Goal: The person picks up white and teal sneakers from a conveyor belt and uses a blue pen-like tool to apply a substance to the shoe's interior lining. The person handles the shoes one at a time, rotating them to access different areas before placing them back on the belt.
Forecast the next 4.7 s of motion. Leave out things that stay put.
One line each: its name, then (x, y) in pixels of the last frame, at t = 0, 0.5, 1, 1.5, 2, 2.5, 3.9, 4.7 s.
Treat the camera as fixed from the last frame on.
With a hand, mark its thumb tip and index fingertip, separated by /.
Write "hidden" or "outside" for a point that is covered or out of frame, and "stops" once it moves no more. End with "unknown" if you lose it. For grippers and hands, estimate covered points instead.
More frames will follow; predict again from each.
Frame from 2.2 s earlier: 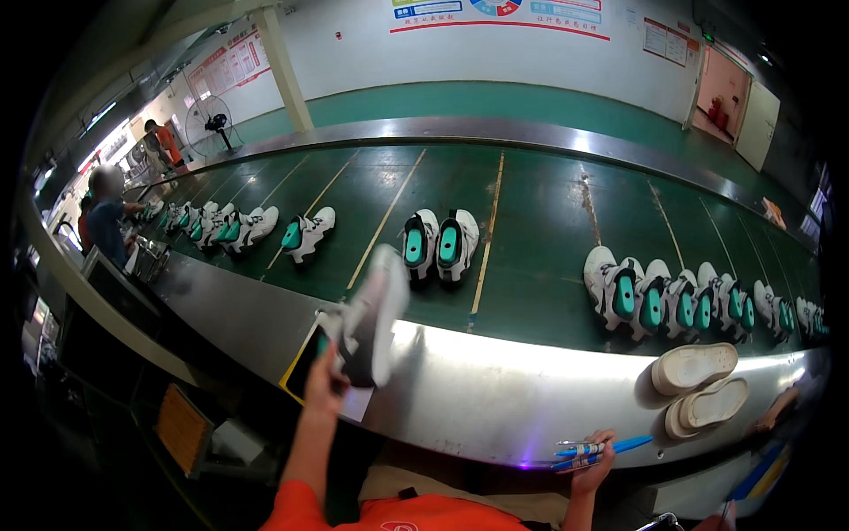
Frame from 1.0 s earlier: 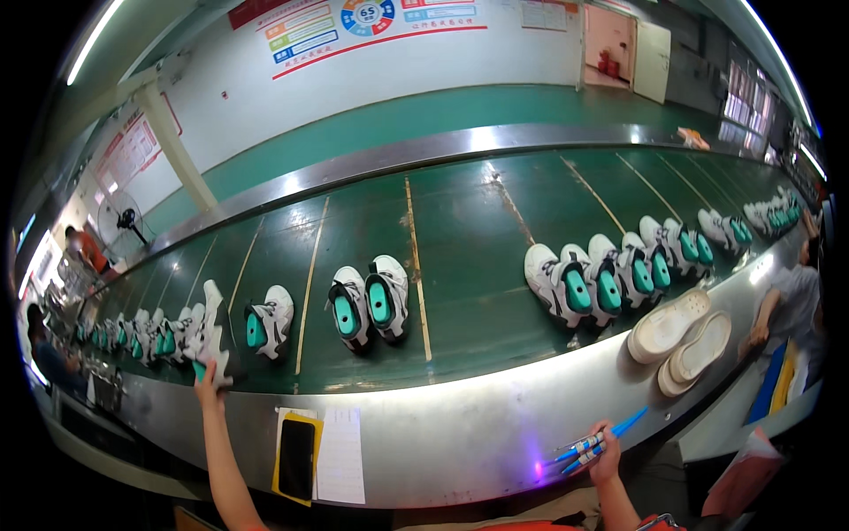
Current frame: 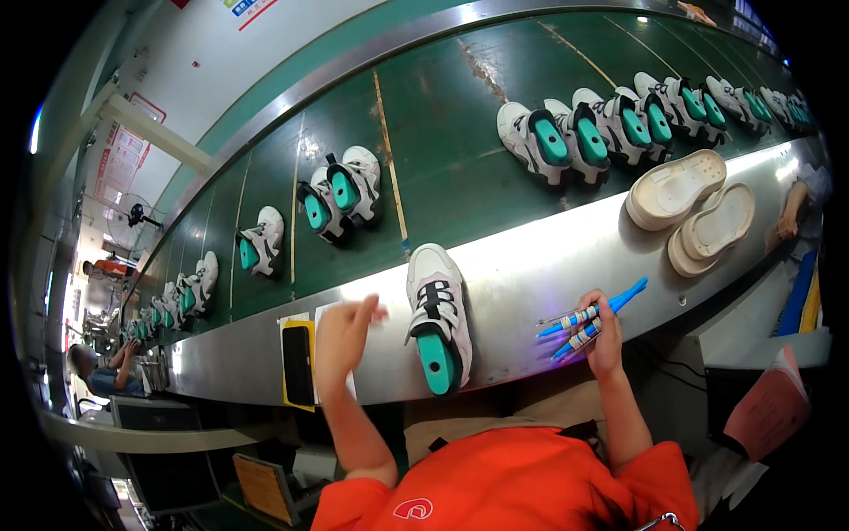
white and teal sneaker: (438, 319) (442, 345) (448, 360) (447, 360) (453, 366) (438, 321) (398, 390) (378, 393)
bundle of blue pen-like tools: (586, 323) (606, 307) (546, 395) (518, 386) (523, 370) (593, 352) (523, 470) (497, 458)
left hand: (392, 306)/(388, 308) (451, 305)/(413, 282) (471, 342)/(443, 302) (471, 345)/(447, 302) (480, 352)/(460, 312) (425, 268)/(396, 254) (463, 432)/(424, 369) (462, 422)/(417, 349)
right hand: (606, 297)/(587, 310) (612, 289)/(604, 283) (530, 405)/(581, 394) (499, 402)/(556, 383) (500, 381)/(576, 361) (600, 326)/(596, 325) (537, 507)/(536, 459) (492, 480)/(501, 444)

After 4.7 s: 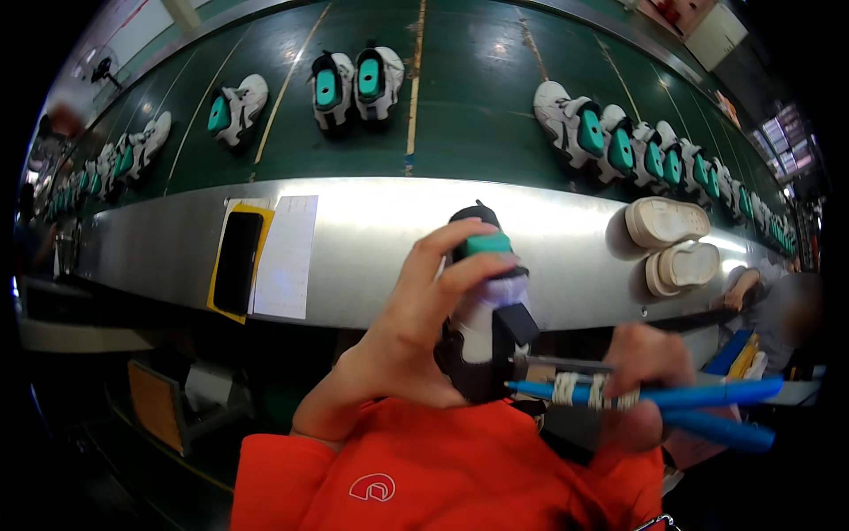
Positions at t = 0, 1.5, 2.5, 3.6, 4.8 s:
white and teal sneaker: (483, 305) (469, 286) (192, 173) (211, 99) (211, 99)
bundle of blue pen-like tools: (617, 394) (579, 315) (548, 298) (504, 297) (507, 250)
white and teal sneaker: (570, 123) (570, 123) (570, 123) (570, 123) (486, 110)
white and teal sneaker: (613, 142) (613, 142) (613, 142) (613, 142) (529, 117)
left hand: (496, 366)/(510, 261) (465, 347)/(445, 291) (190, 187)/(166, 165) (473, 347)/(476, 329) (502, 276)/(500, 287)
right hand: (629, 414)/(606, 382) (597, 298)/(586, 301) (564, 279)/(552, 287) (498, 299)/(484, 301) (508, 111)/(539, 105)

